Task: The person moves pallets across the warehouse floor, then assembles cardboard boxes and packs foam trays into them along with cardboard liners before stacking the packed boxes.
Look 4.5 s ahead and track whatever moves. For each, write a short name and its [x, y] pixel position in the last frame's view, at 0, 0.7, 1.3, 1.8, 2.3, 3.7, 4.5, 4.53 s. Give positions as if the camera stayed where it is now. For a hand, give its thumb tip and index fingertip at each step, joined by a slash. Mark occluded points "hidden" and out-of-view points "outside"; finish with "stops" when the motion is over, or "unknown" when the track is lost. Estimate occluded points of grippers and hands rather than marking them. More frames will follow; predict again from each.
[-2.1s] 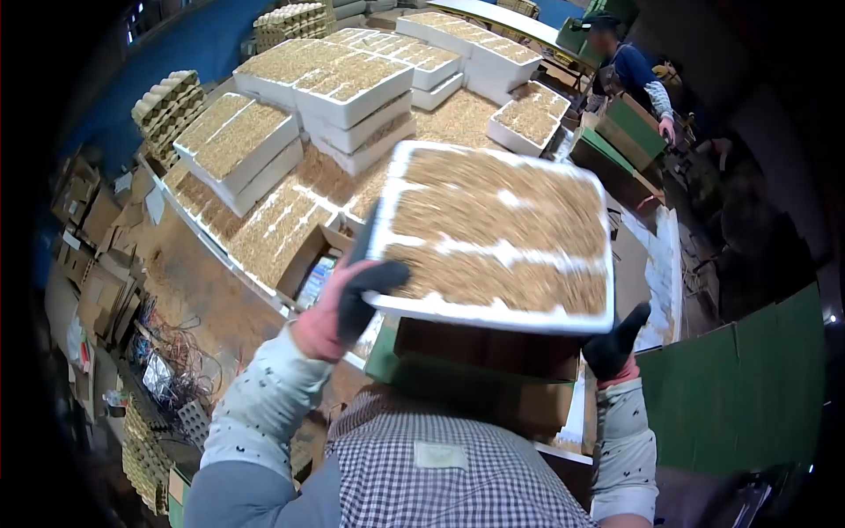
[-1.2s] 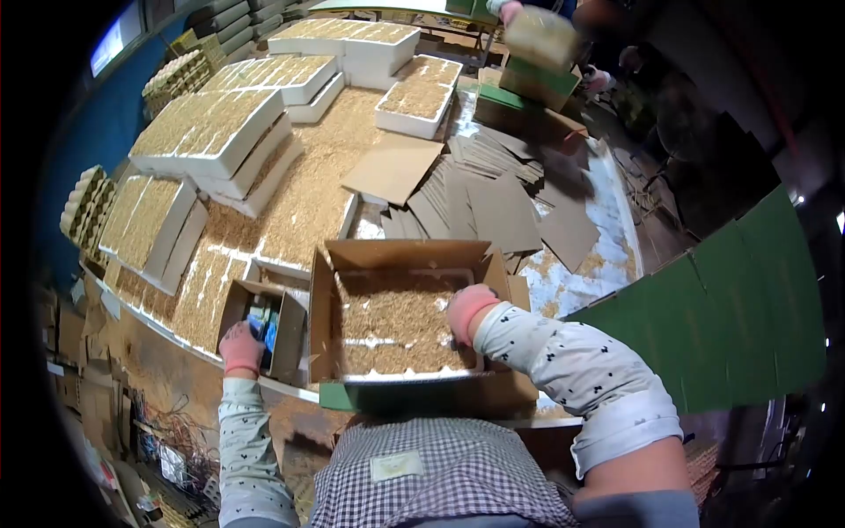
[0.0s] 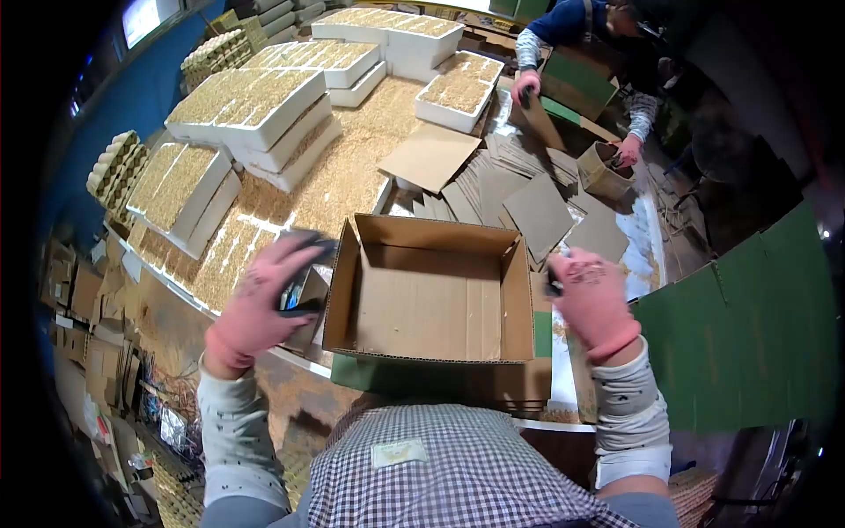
green and brown cardboard box: [430, 297] [566, 348] [829, 276] [836, 273] stops
green and brown cardboard box: [442, 380] [442, 380] [442, 380] [528, 360] [476, 297] [439, 351] [435, 275] [436, 280]
cardboard liner sheet: [426, 304] [581, 350] hidden hidden hidden hidden hidden hidden
left hand: [335, 326]/[340, 258] [481, 300]/[486, 262] [777, 235]/[774, 208] [551, 296]/[541, 264] [463, 274]/[472, 227] [403, 266]/[386, 250] [255, 153]/[259, 150] [244, 157]/[252, 156]
right hand: [526, 306]/[531, 287] [606, 423]/[661, 371] unknown

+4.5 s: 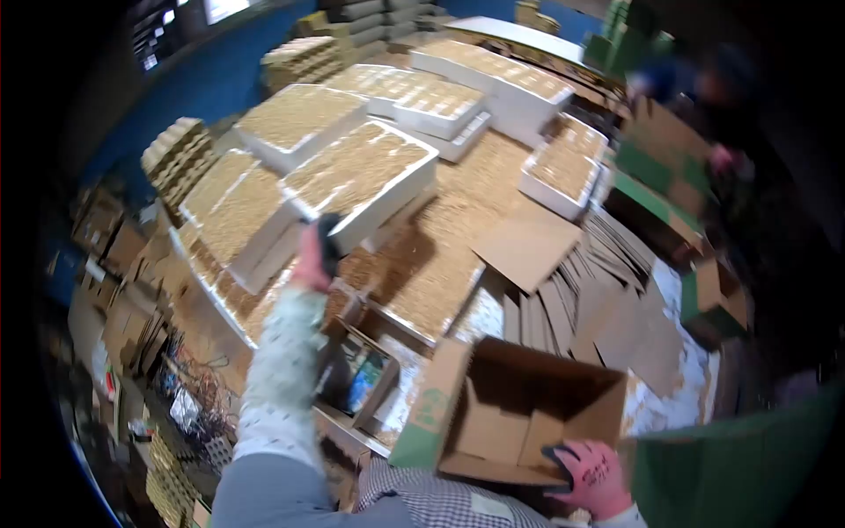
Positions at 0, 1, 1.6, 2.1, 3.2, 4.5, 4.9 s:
white foam tray filled with husks: [360, 178] [517, 430] [555, 432] [555, 432] hidden hidden hidden
green and brown cardboard box: [531, 416] [503, 486] [503, 486] [503, 486] [653, 522] hidden hidden
green and brown cardboard box: [430, 407] [430, 407] [430, 407] [430, 407] hidden [498, 402] [545, 422]
cardboard liner sheet: [607, 317] hidden [636, 338] [648, 379] [633, 505] hidden hidden
small blue printed card: hidden hidden [354, 376] [556, 420] hidden hidden hidden
left hand: [329, 218]/[339, 217] [366, 388]/[352, 370] [350, 375]/[337, 357] [521, 463]/[538, 410] [576, 457]/[580, 430] [530, 390]/[535, 361] [591, 464]/[627, 434]
right hand: [547, 492]/[554, 453] [581, 464]/[592, 438] [632, 361]/[647, 336] [679, 440]/[711, 400] outside unknown

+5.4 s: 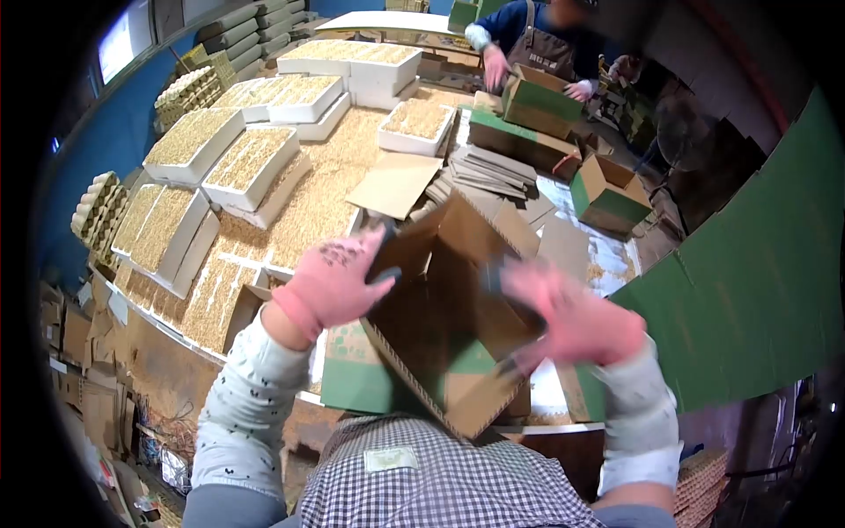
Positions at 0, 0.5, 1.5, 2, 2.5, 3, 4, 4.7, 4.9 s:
white foam tray filled with husks: [251, 165] [251, 165] [250, 173] [414, 252] [411, 305] [420, 317] hidden hidden hidden
green and brown cardboard box: [446, 310] [440, 331] [427, 306] [430, 354] [430, 354] [430, 354] [421, 315] [444, 333] [724, 242]
cardboard liner sheet: [508, 224] [508, 224] [508, 224] [508, 224] [508, 224] [491, 228] [421, 318] [436, 329] [678, 237]
left hand: [393, 282]/[379, 240] [424, 253]/[413, 222] [249, 213]/[245, 208] [319, 304]/[323, 286] [280, 320]/[268, 306] [256, 344]/[241, 325] [368, 339]/[379, 313] [386, 336]/[389, 310] [593, 220]/[600, 186]
right hand: [501, 342]/[494, 268] [509, 296]/[514, 267] [453, 357]/[450, 323] [541, 289]/[523, 256] [477, 339]/[480, 308] [496, 234]/[515, 222] [480, 322]/[481, 299] [481, 393]/[530, 333] [807, 402]/[830, 312]

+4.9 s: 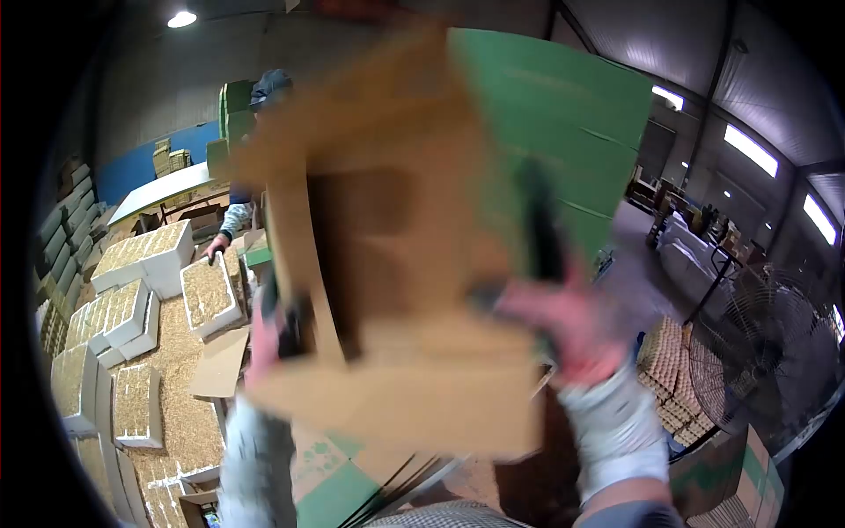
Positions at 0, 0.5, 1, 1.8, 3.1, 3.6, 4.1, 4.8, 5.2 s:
white foam tray filled with husks: [193, 436] [193, 436] [193, 436] [193, 436] [193, 436] [194, 437] [196, 381] [314, 422] [325, 462]
green and brown cardboard box: [389, 251] [559, 68] [542, 90] stops
green and brown cardboard box: [337, 482] [337, 482] [337, 482] [294, 445] [311, 423] [320, 424] [317, 424] [314, 447] [314, 447]
stack of green cardboard boxes: [568, 211] [568, 211] [512, 310] [406, 304] stops
left hand: [303, 310]/[303, 281] [449, 77]/[443, 69] [412, 200]/[416, 210] [305, 435]/[294, 408] [223, 440]/[213, 422] [203, 448]/[207, 479] [204, 455]/[193, 441] [267, 473]/[239, 445] outside
right hand: [487, 298]/[512, 204] [629, 77]/[632, 55] [612, 146]/[594, 135] [339, 408]/[323, 359] [360, 396]/[357, 382] [354, 450]/[348, 434] [351, 438]/[320, 398] [357, 422]/[347, 400] [309, 434]/[315, 424]

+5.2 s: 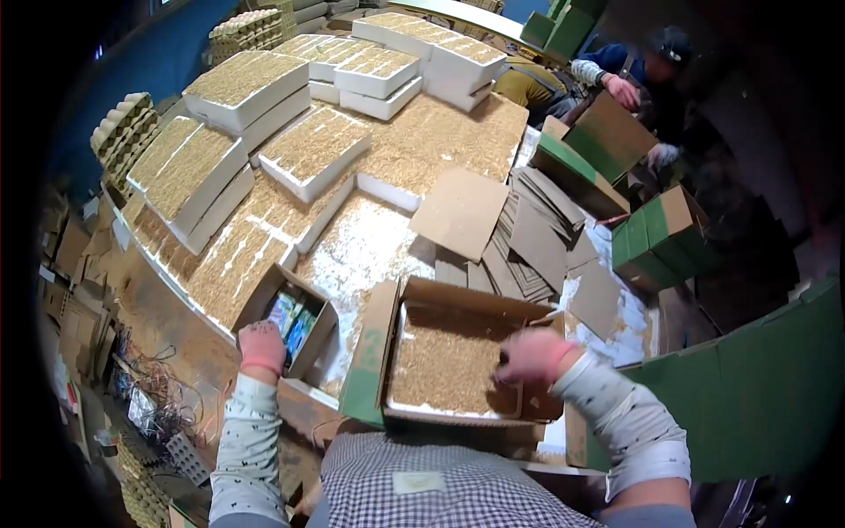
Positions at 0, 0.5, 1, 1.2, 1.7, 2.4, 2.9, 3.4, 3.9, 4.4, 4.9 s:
green and brown cardboard box: hidden hidden hidden hidden hidden [776, 415] [776, 415] [776, 415] [776, 415] [774, 419] [718, 342]
green and brown cardboard box: hidden hidden hidden hidden hidden [816, 384] [816, 384] [816, 384] [816, 384] [817, 384] [777, 328]
stack of green cardboard boxes: [739, 383] [739, 383] [739, 383] [739, 383] [739, 383] [739, 383] [739, 383] [739, 383] [739, 383] [728, 460] [654, 369]
cardboard liner sheet: [459, 213] [462, 197] [563, 333] [494, 387] [463, 371] hidden hidden hidden hidden hidden hidden
small blue printed card: [284, 314] [283, 317] [466, 362] hidden hidden hidden hidden hidden hidden hidden hidden
left hand: [280, 338]/[272, 333] [279, 339]/[274, 331] [434, 412]/[445, 365] [454, 432]/[469, 397] [421, 396]/[389, 327] unknown
right hand: [505, 368]/[513, 359] [483, 205]/[487, 206] [593, 359]/[598, 332] [509, 423]/[491, 409] [510, 378]/[512, 369] unknown

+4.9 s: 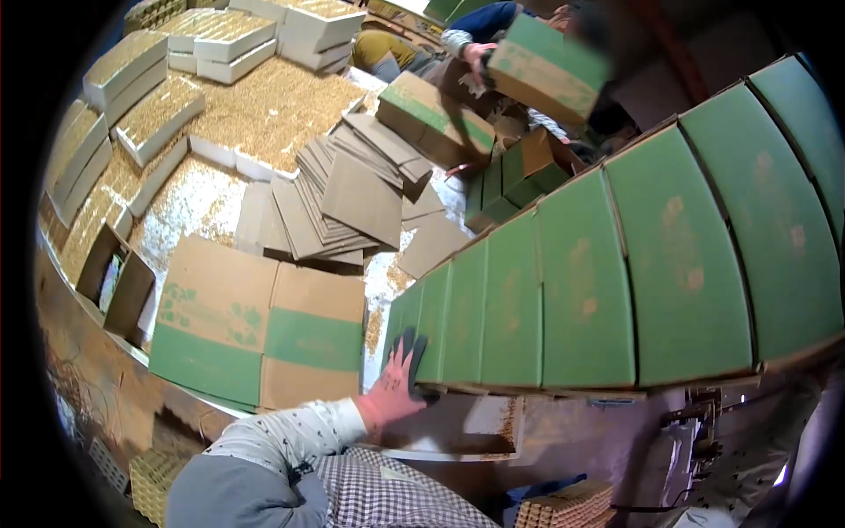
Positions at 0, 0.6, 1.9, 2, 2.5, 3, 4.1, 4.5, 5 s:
green and brown cardboard box: [581, 284] [650, 171] [655, 177] [690, 153] [655, 162] [658, 149] stops
green and brown cardboard box: [680, 260] [685, 147] [693, 151] [727, 126] [688, 137] [698, 123] stops
green and brown cardboard box: [763, 224] [721, 125] [729, 128] [757, 111] [723, 111] [737, 92] stops
green and brown cardboard box: [808, 119] [738, 102] hidden hidden [762, 87] [776, 57] stops
green and brown cardboard box: [261, 330] [261, 330] [261, 330] [261, 330] [261, 330] [265, 327] [176, 250] [165, 268] [202, 283]
stack of green cardboard boxes: [462, 317] [558, 240] [565, 237] [579, 219] [547, 238] stops
left hand: [430, 403]/[416, 339] [498, 302]/[491, 258] [491, 304]/[478, 260] [489, 304]/[480, 258] [464, 395]/[453, 344] [255, 282]/[247, 245] [166, 230]/[182, 182] [97, 345]/[104, 322] [198, 216]/[194, 205]
right hand: [814, 325]/[808, 314] [787, 244]/[776, 230] [767, 237]/[775, 235] [774, 231]/[782, 231] [741, 220]/[751, 216] [368, 366]/[377, 358] [200, 271]/[249, 205] [223, 168]/[256, 121] [214, 304]/[217, 270]

